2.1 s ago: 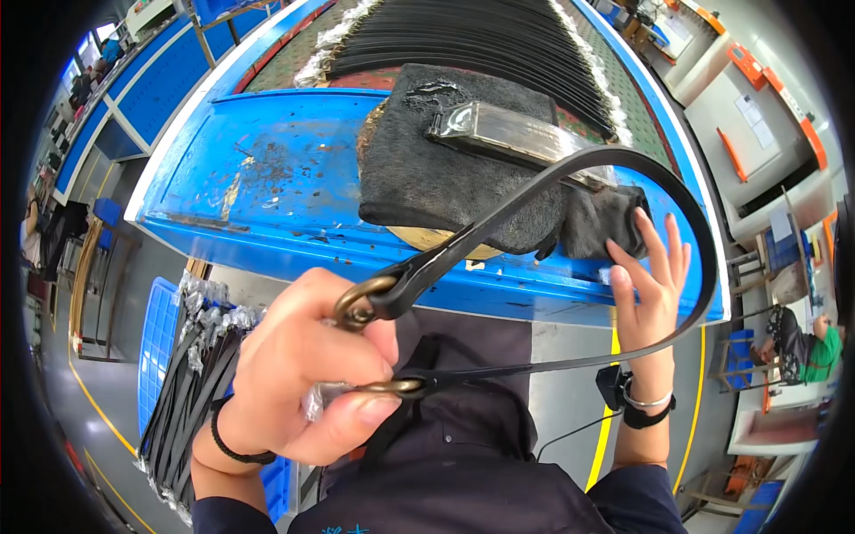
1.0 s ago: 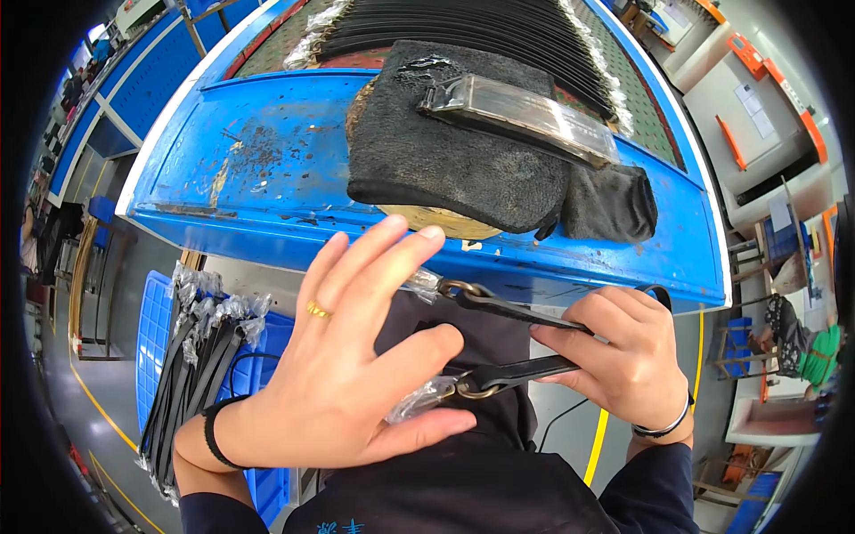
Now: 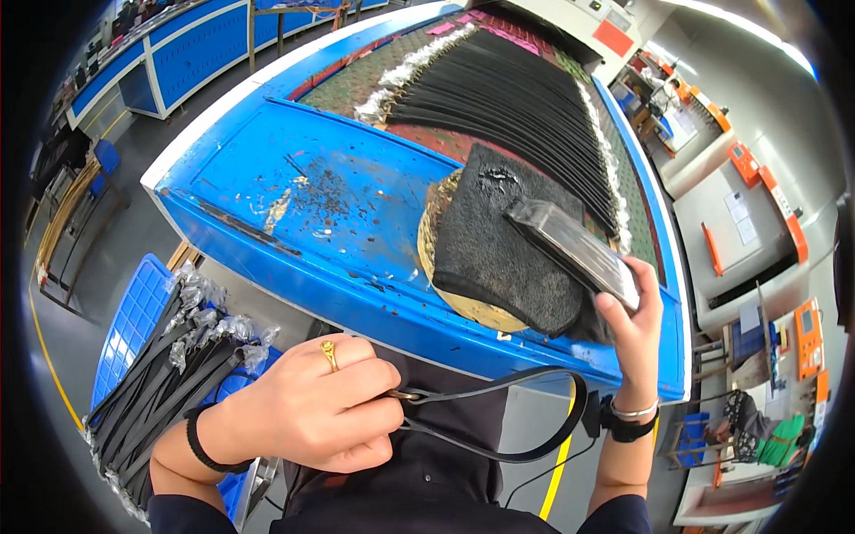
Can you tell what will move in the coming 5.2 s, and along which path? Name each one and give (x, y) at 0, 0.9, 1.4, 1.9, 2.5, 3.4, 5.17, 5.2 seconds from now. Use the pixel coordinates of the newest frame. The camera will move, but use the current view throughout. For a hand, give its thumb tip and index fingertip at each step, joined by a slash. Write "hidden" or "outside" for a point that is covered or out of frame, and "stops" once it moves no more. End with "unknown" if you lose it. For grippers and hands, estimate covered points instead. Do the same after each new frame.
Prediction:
black leather strap with metal rings: (580, 394) (519, 465) (521, 462) (527, 400) (475, 426) (552, 381) (535, 417) (536, 418)
clear edge-paint applicator box: (574, 250) (570, 412) (570, 414) (609, 415) (575, 420) (572, 232) stops
left hand: (380, 422)/(372, 416) (424, 452)/(422, 436) (423, 449)/(422, 434) (424, 446)/(411, 437) (427, 441)/(409, 445) (405, 434)/(390, 426) (392, 430)/(392, 422) (385, 428)/(391, 420)
right hand: (600, 296)/(621, 262) (643, 428)/(646, 344) (644, 429)/(645, 347) (668, 425)/(670, 359) (649, 430)/(648, 349) (620, 321)/(629, 289) (607, 338)/(608, 309) (601, 332)/(605, 309)

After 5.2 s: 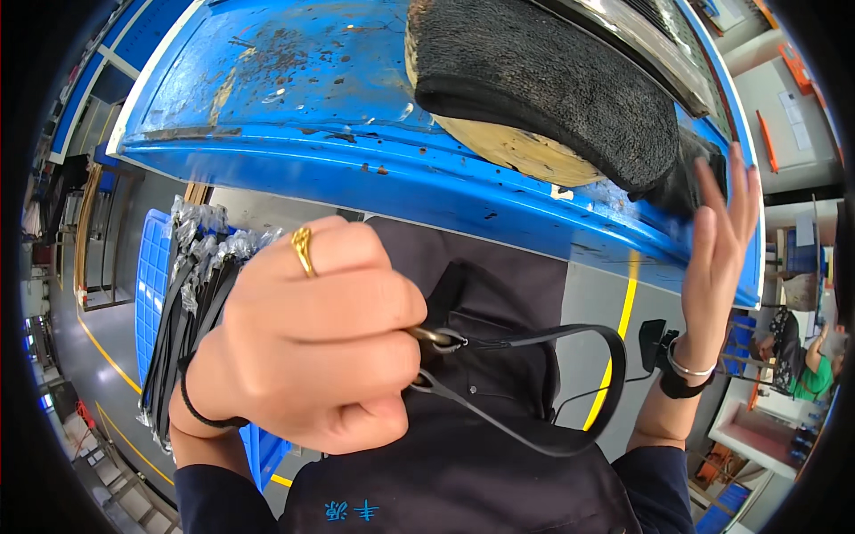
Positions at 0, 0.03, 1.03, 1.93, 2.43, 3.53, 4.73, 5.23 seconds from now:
black leather strap with metal rings: (616, 347) (617, 349) (631, 362) (631, 374) (626, 374) (640, 351) (665, 344) hidden
clear edge-paint applicator box: (641, 40) (641, 40) (641, 40) (641, 40) (641, 40) (641, 40) (641, 40) (624, 31)
left hand: (382, 368)/(377, 358) (371, 367)/(374, 356) (388, 397)/(370, 387) (471, 403)/(402, 391) (454, 401)/(398, 390) (465, 418)/(388, 393) (381, 390)/(362, 373) (109, 231)/(150, 199)
right hand: (707, 214)/(701, 171) (694, 203)/(694, 171) (715, 347)/(721, 269) (591, 475)/(537, 388) (588, 478)/(536, 388) (742, 219)/(727, 169) (771, 240)/(759, 159) (672, 110)/(684, 64)

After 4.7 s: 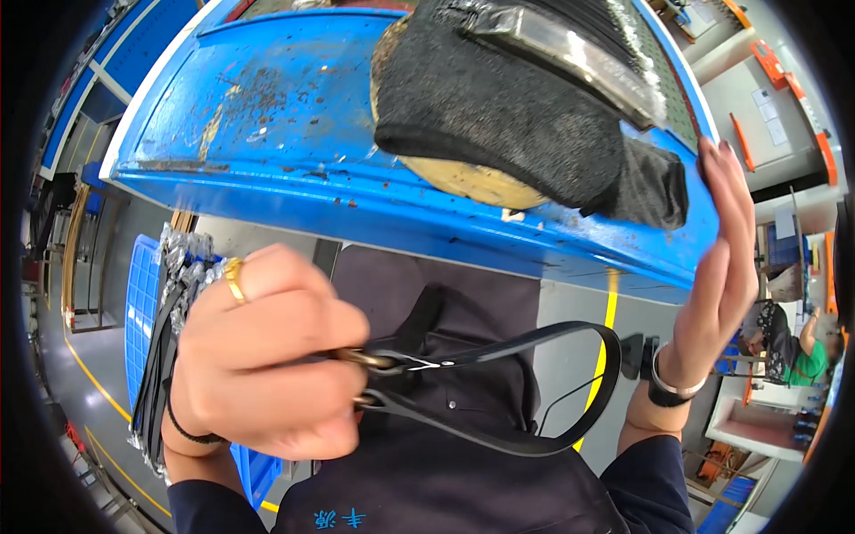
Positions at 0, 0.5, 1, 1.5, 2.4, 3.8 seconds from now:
black leather strap with metal rings: (609, 342) outside outside (704, 167) (699, 168) outside
clear edge-paint applicator box: (572, 56) (568, 53) (815, 239) (700, 332) (693, 343) (816, 220)
left hand: (355, 396)/(337, 379) (119, 257)/(153, 231) (256, 246)/(253, 202) (457, 335)/(512, 304) (455, 344)/(501, 312) (263, 214)/(238, 190)
right hand: (719, 234)/(703, 160) (616, 126)/(632, 79) (816, 308)/(818, 258) (766, 368)/(758, 245) (749, 408)/(765, 256) (814, 302)/(809, 229)

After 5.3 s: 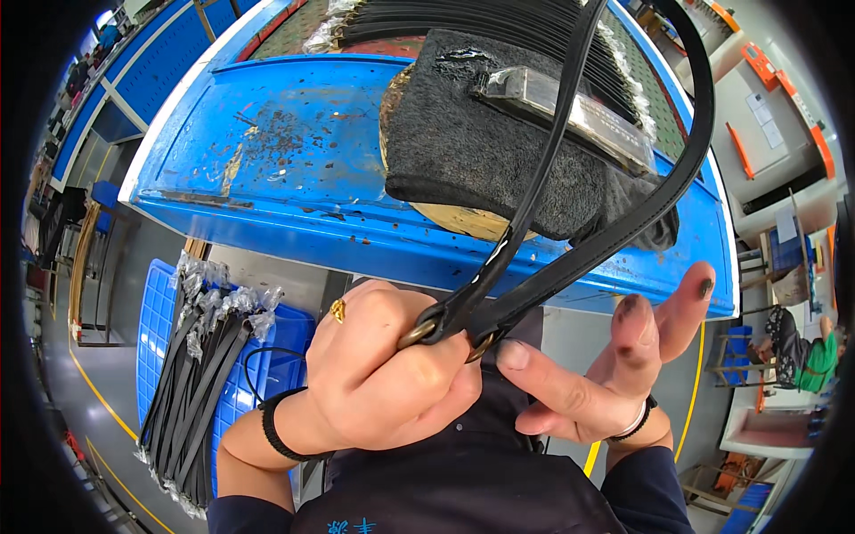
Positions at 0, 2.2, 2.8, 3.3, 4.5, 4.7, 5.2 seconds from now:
black leather strap with metal rings: (681, 20) (678, 76) (693, 153) (672, 154) (731, 140) (722, 104) outside
left hand: (454, 346)/(464, 335) (421, 381)/(402, 354) (443, 387)/(439, 368) (445, 394)/(438, 372) (431, 391)/(434, 384) (431, 380)/(436, 372) (559, 355)/(567, 302)
right hand: (497, 423)/(503, 351) (693, 268)/(685, 242) (608, 435)/(592, 340) (571, 449)/(546, 358) (660, 253)/(656, 226) (673, 264)/(673, 246) (534, 371)/(530, 309)

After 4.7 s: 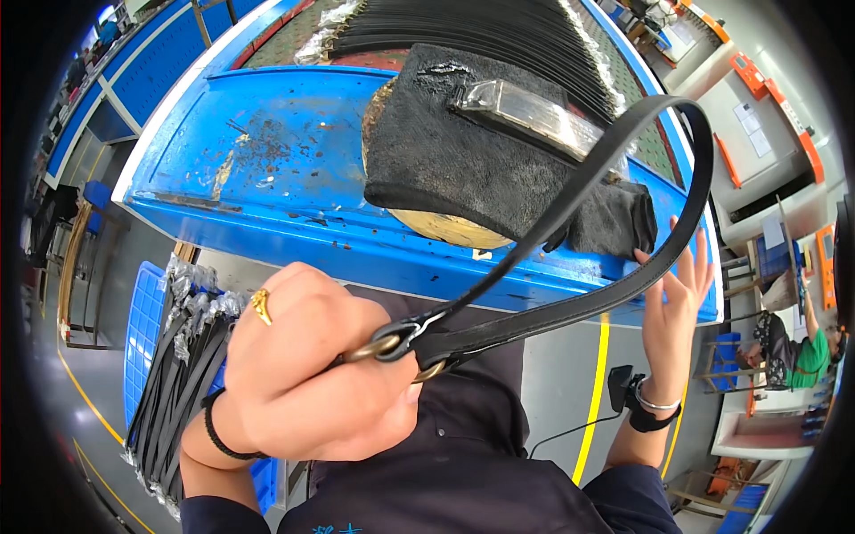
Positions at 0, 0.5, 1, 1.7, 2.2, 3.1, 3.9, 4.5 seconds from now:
black leather strap with metal rings: (684, 105) outside outside outside (468, 43) (481, 89) (474, 88) (470, 70)
left hand: (406, 372)/(409, 362) (529, 350)/(536, 300) (569, 375)/(555, 280) (246, 61)/(277, 68) (274, 24)/(276, 16) (296, 62)/(290, 61) (293, 65)/(285, 65) (306, 64)/(302, 63)
right hand: (652, 269)/(652, 252) (506, 366)/(501, 307) (526, 335)/(513, 297) (713, 222)/(711, 231) (671, 150)/(676, 149) (638, 155)/(641, 160) (629, 150)/(631, 151) (633, 146)/(634, 149)

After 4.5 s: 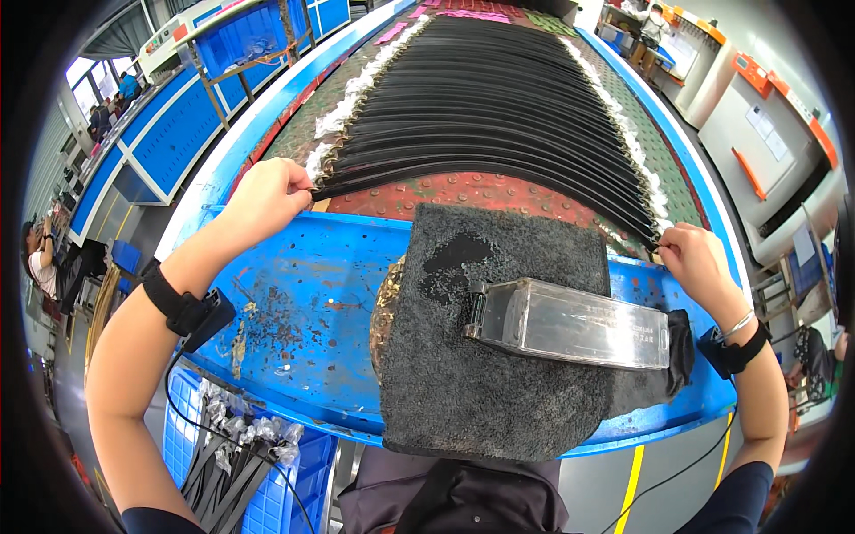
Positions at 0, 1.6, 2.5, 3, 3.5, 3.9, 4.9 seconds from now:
black leather strap with metal rings: hidden hidden hidden (246, 497) outside (364, 501) (445, 515)
left hand: (303, 198)/(299, 194) (294, 193)/(291, 191) (262, 464)/(261, 457) (265, 488)/(253, 481) outside (318, 531)/(309, 525) (402, 528)/(413, 522)
right hand: (670, 250)/(671, 252) (679, 257)/(677, 249) (538, 506)/(560, 501) (509, 509)/(521, 495) outside/(356, 513) (763, 403)/(750, 380) outside/(441, 506)

